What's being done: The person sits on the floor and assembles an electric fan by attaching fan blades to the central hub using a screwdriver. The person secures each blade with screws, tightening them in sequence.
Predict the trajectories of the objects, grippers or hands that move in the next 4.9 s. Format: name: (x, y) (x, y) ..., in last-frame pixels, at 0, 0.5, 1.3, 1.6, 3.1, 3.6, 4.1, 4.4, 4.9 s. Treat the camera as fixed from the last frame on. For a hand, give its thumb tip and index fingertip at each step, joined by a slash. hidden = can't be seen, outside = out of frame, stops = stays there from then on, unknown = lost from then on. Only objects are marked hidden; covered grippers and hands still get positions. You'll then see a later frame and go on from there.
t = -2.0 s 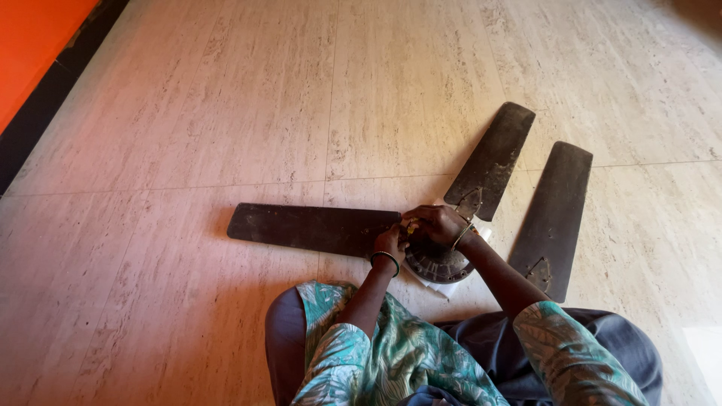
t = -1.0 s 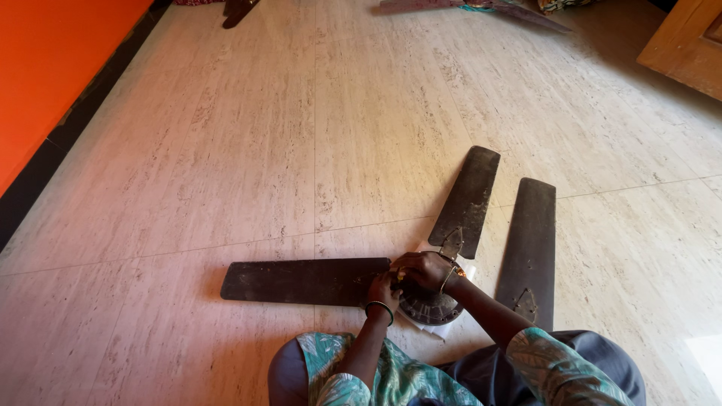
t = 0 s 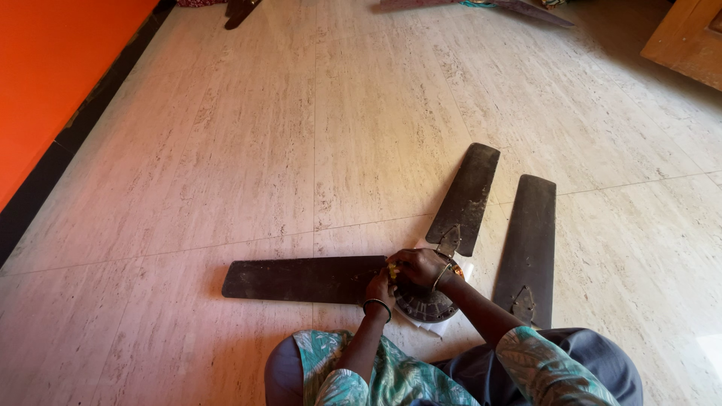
left hand: (393, 286)/(390, 271) (395, 287)/(390, 272) (395, 285)/(391, 271) (393, 285)/(391, 272) (329, 307)/(322, 294) (333, 316)/(339, 289) (336, 314)/(340, 287) stops
right hand: (397, 270)/(389, 260) (398, 267)/(389, 258) (395, 267)/(393, 260) (396, 270)/(388, 262) (403, 288)/(397, 278) (400, 292)/(394, 273) (396, 288)/(394, 272) (393, 285)/(397, 273) (391, 290)/(381, 277)

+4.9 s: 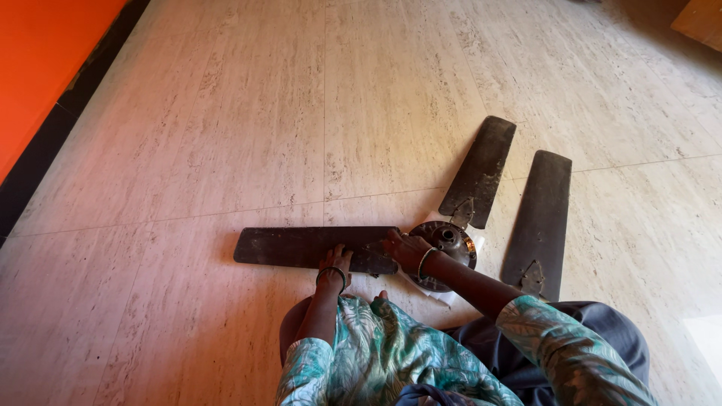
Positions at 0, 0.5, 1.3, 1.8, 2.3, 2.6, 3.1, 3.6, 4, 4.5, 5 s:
right hand: (400, 256)/(390, 243) (405, 253)/(388, 238) (395, 252)/(381, 237) (394, 252)/(384, 243) (395, 239)/(400, 233) (411, 235)/(405, 226) (415, 237)/(409, 226) (415, 239)/(410, 231) stops

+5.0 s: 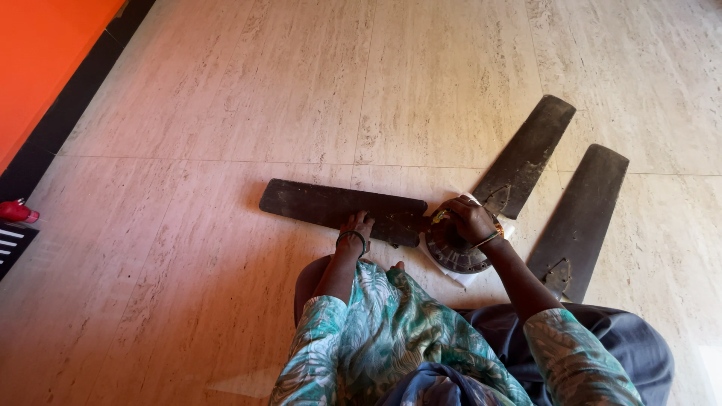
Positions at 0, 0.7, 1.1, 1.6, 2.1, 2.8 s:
small yellow-handled screwdriver: (440, 217) (439, 217) (427, 219) hidden hidden (443, 280)
left hand: (365, 244)/(370, 220) (365, 244)/(371, 219) (366, 243)/(371, 220) (362, 245)/(372, 220) (369, 245)/(375, 220) (382, 226)/(379, 199)
right hand: (446, 215)/(442, 207) (446, 217)/(439, 209) (431, 218)/(423, 207) (432, 221)/(433, 216) (424, 216)/(426, 218) (445, 284)/(447, 281)

